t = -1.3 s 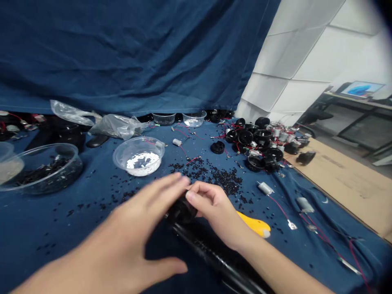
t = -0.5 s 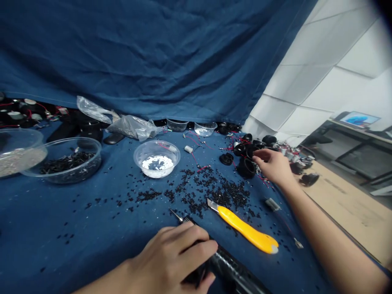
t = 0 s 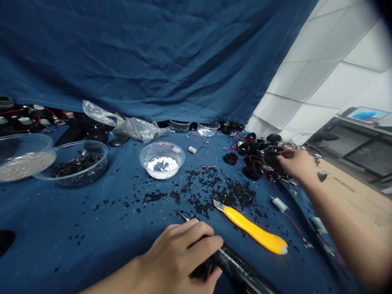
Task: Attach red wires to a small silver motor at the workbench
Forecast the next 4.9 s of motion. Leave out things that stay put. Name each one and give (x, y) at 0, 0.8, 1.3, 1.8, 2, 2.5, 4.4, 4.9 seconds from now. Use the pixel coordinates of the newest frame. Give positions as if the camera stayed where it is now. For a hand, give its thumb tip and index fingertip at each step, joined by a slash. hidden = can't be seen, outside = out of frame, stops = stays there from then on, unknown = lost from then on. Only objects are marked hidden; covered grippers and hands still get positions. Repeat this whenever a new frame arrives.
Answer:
small silver motor with red wires: (192, 150) (192, 149) (219, 110) (213, 210) (194, 239) (139, 158) (188, 241) (188, 233)
round black plastic housing: (203, 268) (165, 270) (161, 264) (172, 259) (172, 259) outside (161, 234) (161, 234)
left hand: (214, 265)/(224, 245) (177, 275)/(186, 251) (168, 265)/(184, 237) (177, 236)/(188, 200) (194, 255)/(204, 211) (144, 164)/(144, 195) (172, 154)/(168, 154) unknown
right hand: (275, 156)/(278, 155) (191, 154)/(194, 148) (217, 111)/(218, 112) (214, 227)/(219, 226) (197, 256)/(202, 248) (158, 293)/(156, 289) (174, 259)/(172, 233) unknown

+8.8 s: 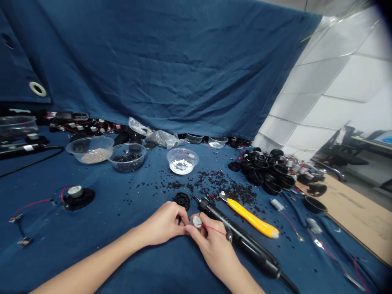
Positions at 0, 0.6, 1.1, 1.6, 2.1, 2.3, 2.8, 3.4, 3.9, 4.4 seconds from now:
left hand: (193, 230)/(186, 233) (192, 230)/(186, 233) (186, 228)/(185, 232) (188, 227)/(184, 232) (189, 227)/(183, 233) (189, 228)/(183, 233) (195, 223)/(190, 220) (193, 228)/(194, 217) (185, 228)/(192, 216) (185, 229)/(193, 214)
right hand: (189, 224)/(192, 232) (191, 222)/(194, 229) (190, 223)/(194, 230) (190, 221)/(194, 228) (189, 222)/(193, 229) (190, 223)/(194, 231) (200, 212)/(199, 227) (196, 215)/(195, 228) (186, 224)/(189, 225) (188, 224)/(190, 225)

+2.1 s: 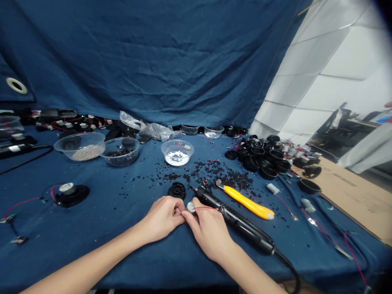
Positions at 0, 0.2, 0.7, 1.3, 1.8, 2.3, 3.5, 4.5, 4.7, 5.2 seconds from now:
left hand: (185, 214)/(179, 220) (184, 215)/(179, 220) (189, 210)/(185, 208) (188, 215)/(189, 204) (181, 216)/(187, 204) (180, 216)/(188, 202) (179, 216)/(185, 211) stops
right hand: (184, 210)/(189, 216) (185, 211)/(189, 217) (194, 200)/(194, 214) (190, 203)/(190, 214) (181, 212)/(184, 213) (183, 212)/(186, 213) (182, 211)/(185, 216) stops

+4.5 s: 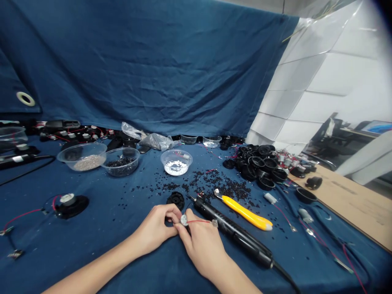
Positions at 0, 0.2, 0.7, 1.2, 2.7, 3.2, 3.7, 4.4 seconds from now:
small silver motor with red wires: (184, 220) (185, 220) (184, 221) (181, 221) hidden (180, 219) (181, 218) (204, 222)
left hand: (181, 229)/(183, 225) (181, 229)/(183, 225) (181, 228)/(183, 225) (181, 232)/(185, 218) (179, 225)/(176, 220) (180, 225)/(176, 221) (181, 226)/(177, 220) (190, 243)/(192, 250)
right hand: (180, 224)/(183, 227) (180, 224)/(183, 227) (179, 224)/(182, 227) (179, 225)/(183, 216) unknown

